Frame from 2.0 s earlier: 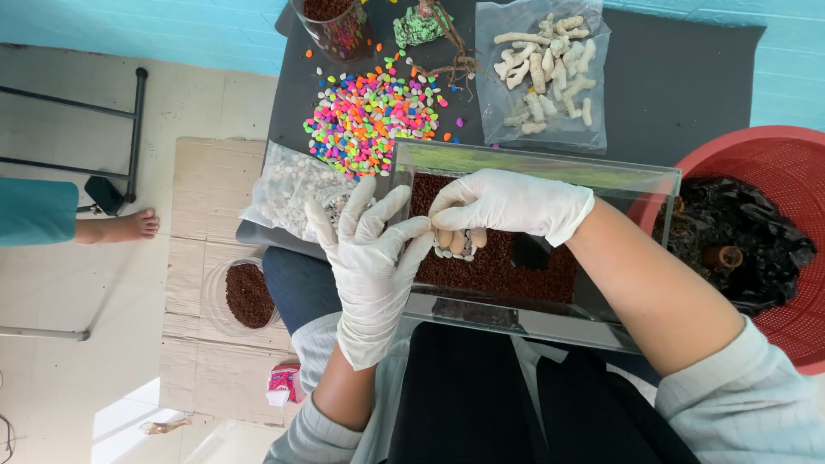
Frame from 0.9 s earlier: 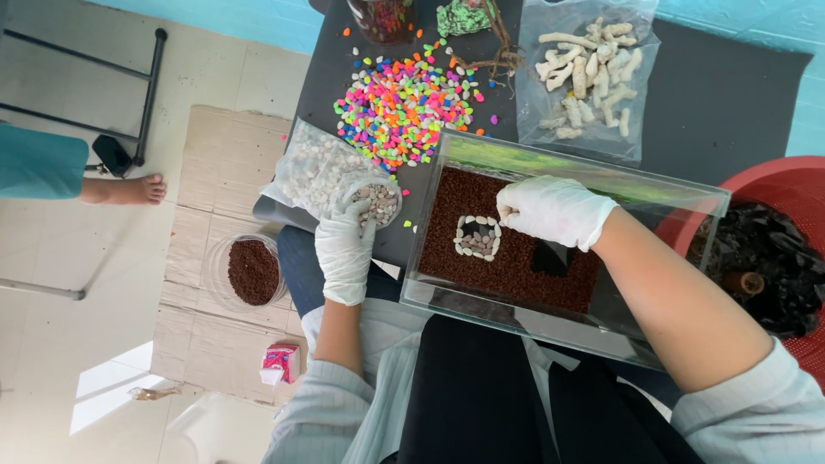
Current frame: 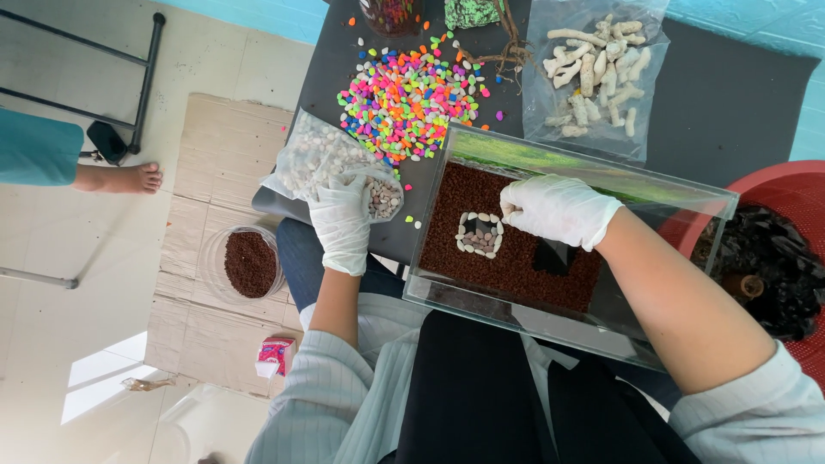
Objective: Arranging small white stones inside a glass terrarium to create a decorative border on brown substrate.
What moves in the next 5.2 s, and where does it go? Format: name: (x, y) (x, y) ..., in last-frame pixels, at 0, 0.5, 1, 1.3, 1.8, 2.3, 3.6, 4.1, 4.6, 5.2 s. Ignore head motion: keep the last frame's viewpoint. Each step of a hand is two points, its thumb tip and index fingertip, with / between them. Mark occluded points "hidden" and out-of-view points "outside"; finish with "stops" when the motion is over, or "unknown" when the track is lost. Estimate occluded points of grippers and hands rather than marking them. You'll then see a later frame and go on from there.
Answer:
small pale pebble: hidden hidden hidden hidden (481, 231) (465, 221) hidden hidden hidden hidden
left hand: (361, 201)/(360, 187) (365, 198)/(356, 191) (367, 192)/(358, 189) (395, 202)/(391, 191) (481, 236)/(474, 229) (469, 227)/(464, 225) (472, 232)/(460, 215) (480, 233)/(476, 218) stops
right hand: (511, 218)/(520, 224) (511, 220)/(524, 225) (501, 223)/(517, 229) (482, 239)/(484, 253) (481, 225)/(473, 238) (465, 221)/(460, 227) (474, 228)/(479, 235) (465, 221)/(473, 229) (462, 230)/(477, 242) (488, 221)/(500, 231)

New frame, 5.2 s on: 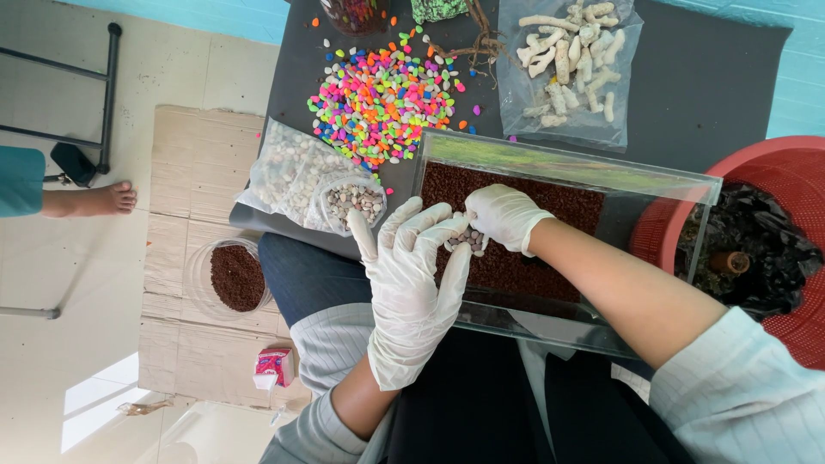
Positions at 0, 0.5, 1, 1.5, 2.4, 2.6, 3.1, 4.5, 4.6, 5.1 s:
left hand: (466, 242)/(463, 222) (466, 243)/(463, 225) (465, 242)/(464, 224) (466, 242)/(464, 220) (455, 267)/(420, 210) (427, 280)/(389, 213) (248, 221)/(275, 201) (365, 208)/(358, 197) (365, 206)/(357, 195) (422, 238)/(418, 235)
right hand: (474, 219)/(487, 227) (470, 221)/(489, 227) (470, 218)/(490, 230) (465, 221)/(476, 229) (475, 230)/(466, 239) (501, 159)/(482, 163) (486, 132)/(483, 126) (488, 139)/(485, 128) (489, 140)/(484, 128) (458, 209)/(443, 223)

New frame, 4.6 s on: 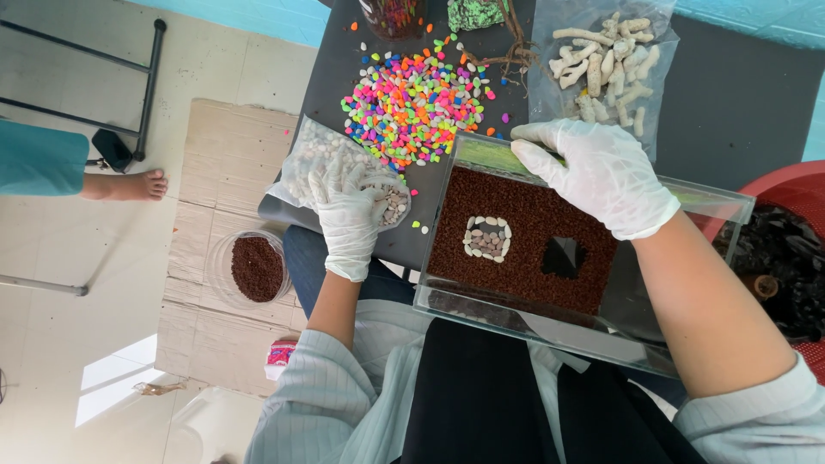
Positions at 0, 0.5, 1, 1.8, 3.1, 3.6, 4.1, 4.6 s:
small pale pebble: hidden (446, 237) (470, 228) hidden hidden hidden hidden hidden
left hand: (389, 204)/(382, 193) (448, 235)/(446, 231) (464, 235)/(448, 221) (457, 233)/(452, 217) (301, 233)/(305, 214) (382, 207)/(378, 194) (384, 204)/(386, 185) (380, 199)/(377, 196)
right hand: (520, 143)/(515, 133) (486, 208)/(469, 222) (476, 228)/(472, 223) (482, 222)/(489, 225) (721, 99)/(536, 129) (728, 54)/(598, 37) (727, 55)/(582, 58) (718, 50)/(581, 68)

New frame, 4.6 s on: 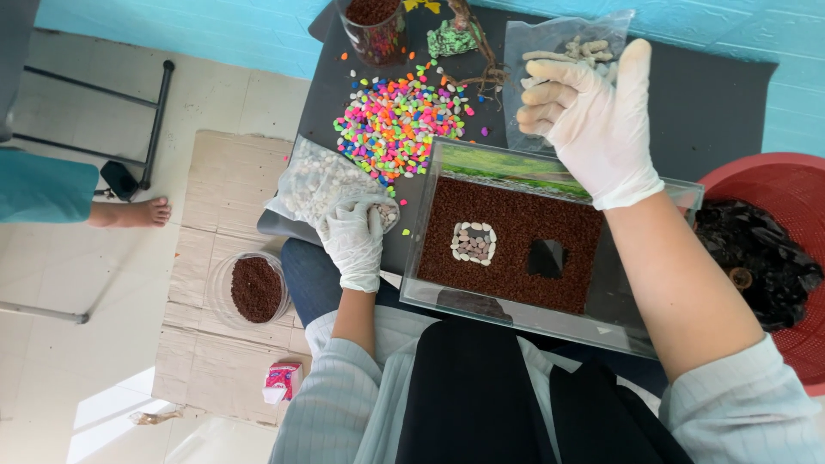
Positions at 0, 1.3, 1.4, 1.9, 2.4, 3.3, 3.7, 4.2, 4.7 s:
left hand: (372, 209)/(370, 206) (381, 212)/(376, 207) (381, 213)/(374, 205) (384, 212)/(369, 200) (395, 210)/(384, 198) (394, 210)/(384, 205) (388, 203)/(372, 190) (378, 192)/(376, 198) (387, 233)/(398, 230)
right hand: (642, 53)/(535, 75) (609, 58)/(530, 77) (606, 59)/(526, 75) (605, 58)/(527, 79) (599, 62)/(520, 84) (613, 56)/(521, 86) (610, 59)/(519, 88) (620, 62)/(523, 88) (512, 111)/(489, 116)

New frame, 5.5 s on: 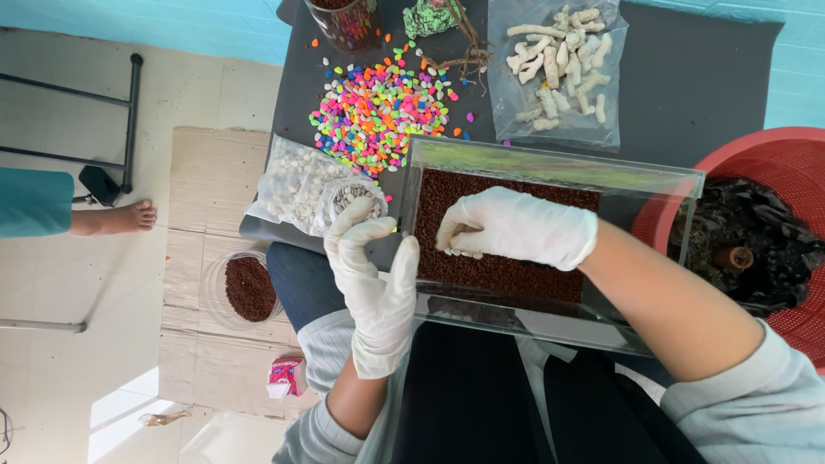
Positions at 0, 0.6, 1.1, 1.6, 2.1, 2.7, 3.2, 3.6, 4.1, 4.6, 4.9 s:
left hand: (415, 236)/(391, 228) (442, 240)/(415, 211) (443, 238)/(417, 210) (442, 239)/(420, 209) (434, 236)/(420, 208) (329, 210)/(322, 194) (356, 217)/(347, 212) (365, 210)/(356, 209) (379, 202)/(371, 196) (331, 221)/(328, 209) (334, 208)/(321, 197)
right hand: (454, 238)/(439, 242) (452, 230)/(458, 235) (481, 230)/(488, 224) (478, 233)/(486, 243) (471, 222)/(486, 231) (506, 111)/(486, 99) (512, 111)/(495, 103) (507, 112)/(495, 108) (509, 111)/(495, 111) stops

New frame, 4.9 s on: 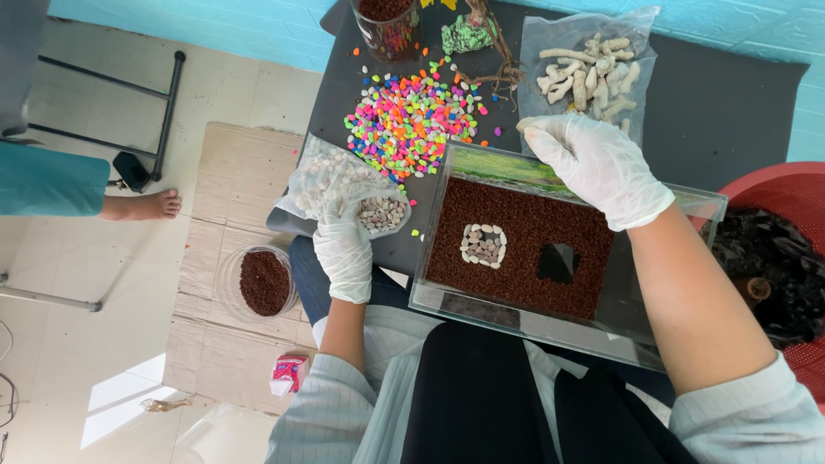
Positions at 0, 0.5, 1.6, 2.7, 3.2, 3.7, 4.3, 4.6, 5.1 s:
left hand: (359, 208)/(347, 196) (379, 214)/(371, 193) (372, 201)/(361, 185) (367, 229)/(357, 211) (378, 254)/(355, 223) (378, 229)/(365, 201) (353, 207)/(369, 183) (357, 211)/(367, 190) (364, 205)/(347, 190)
right hand: (541, 128)/(523, 130) (539, 129)/(522, 128) (538, 131)/(523, 130) (539, 129)/(523, 129) (540, 131)/(523, 130) (564, 82)/(527, 124) (694, 68)/(539, 104) (681, 72)/(534, 128) (668, 73)/(528, 132)

